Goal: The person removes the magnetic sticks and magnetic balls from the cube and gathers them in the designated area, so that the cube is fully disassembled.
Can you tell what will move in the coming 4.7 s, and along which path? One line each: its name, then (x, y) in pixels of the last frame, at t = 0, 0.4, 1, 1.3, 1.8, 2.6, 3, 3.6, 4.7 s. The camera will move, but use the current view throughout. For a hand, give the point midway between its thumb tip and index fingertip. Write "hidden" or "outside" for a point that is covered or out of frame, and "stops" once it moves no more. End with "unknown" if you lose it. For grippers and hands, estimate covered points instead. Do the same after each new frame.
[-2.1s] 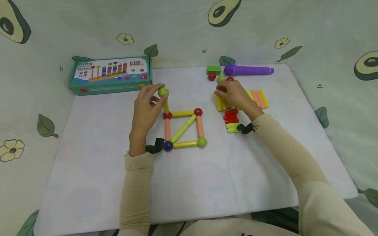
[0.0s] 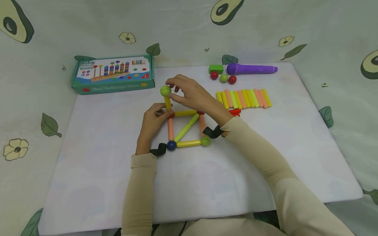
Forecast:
green magnetic ball: (165, 91) (163, 95) (194, 74) (229, 68) (242, 77) (240, 80) stops
yellow magnetic stick: (168, 103) (168, 103) (168, 103) (168, 103) (168, 103) (168, 103) (168, 103) (166, 106) (219, 99)
right hand: (167, 91) (163, 97) (196, 72) (231, 67) (245, 76) (244, 78) (213, 87) (165, 103) (226, 97)

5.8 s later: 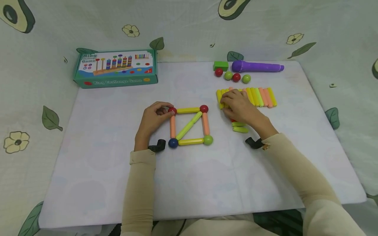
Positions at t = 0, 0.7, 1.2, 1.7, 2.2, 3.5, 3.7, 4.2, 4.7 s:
green magnetic ball: (208, 140) (208, 140) (212, 145) (213, 146) (215, 147) (259, 77) (257, 80) stops
right hand: (224, 106) (207, 144) (210, 148) (206, 149) (208, 149) (261, 77) (260, 78) (259, 78) (198, 139)

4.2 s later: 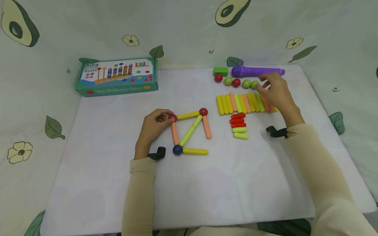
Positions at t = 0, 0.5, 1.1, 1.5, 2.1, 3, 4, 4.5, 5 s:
yellow magnetic stick: (196, 151) (196, 151) (188, 150) (195, 149) (220, 99) (215, 106) stops
pink magnetic stick: (207, 127) (207, 127) (207, 127) (207, 127) (207, 127) (207, 127) (205, 126) (228, 121) (271, 99)
right hand: (259, 82) (197, 145) (184, 155) (190, 151) (218, 96) (215, 95) (206, 124) (226, 112) (270, 89)

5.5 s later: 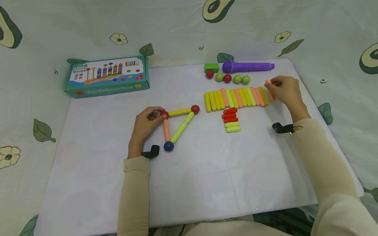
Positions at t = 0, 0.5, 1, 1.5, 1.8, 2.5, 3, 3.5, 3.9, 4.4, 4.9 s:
pink magnetic stick: (271, 90) (270, 93) (268, 95) (268, 94) (266, 98) stops
short lime magnetic stick: (190, 117) (190, 117) (190, 117) (190, 117) (190, 117) (190, 117) (188, 119) (192, 118) (195, 117) (199, 117) (206, 127)
right hand: (272, 81) (273, 83) (271, 86) (270, 88) (250, 96) (199, 124) (186, 126) (189, 127) (196, 119) (197, 117) (205, 130)

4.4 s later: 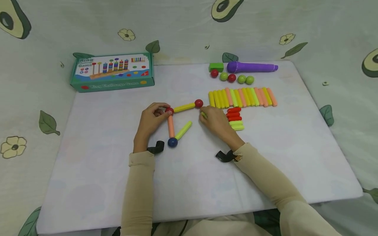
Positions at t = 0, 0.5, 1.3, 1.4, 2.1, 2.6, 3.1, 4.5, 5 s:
short lime magnetic stick: (204, 115) (212, 124) (236, 133) stops
long lime magnetic stick: (184, 130) (184, 130) (184, 130) (184, 130) (184, 130) (178, 137) (183, 136) (280, 97) (277, 98)
right hand: (202, 115) (211, 128) (237, 136) (238, 136) (199, 140) (175, 141) (181, 139) (281, 84) (246, 93)

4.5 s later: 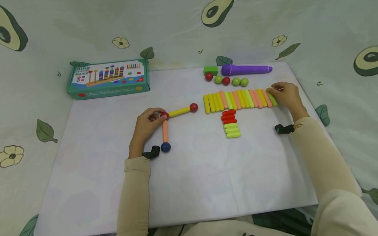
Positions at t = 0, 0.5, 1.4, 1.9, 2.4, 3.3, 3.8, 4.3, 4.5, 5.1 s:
long lime magnetic stick: (272, 98) (264, 100) stops
red magnetic ball: (194, 108) (194, 108) (198, 101) (253, 79) (251, 83) stops
yellow magnetic stick: (180, 111) (180, 111) (180, 111) (180, 111) (180, 111) (177, 116) (182, 115) (209, 104) (210, 102) (198, 100)
right hand: (275, 85) (239, 95) (196, 100) (255, 78) (248, 79) (178, 117) (185, 115) (211, 105) (215, 104) (200, 98)

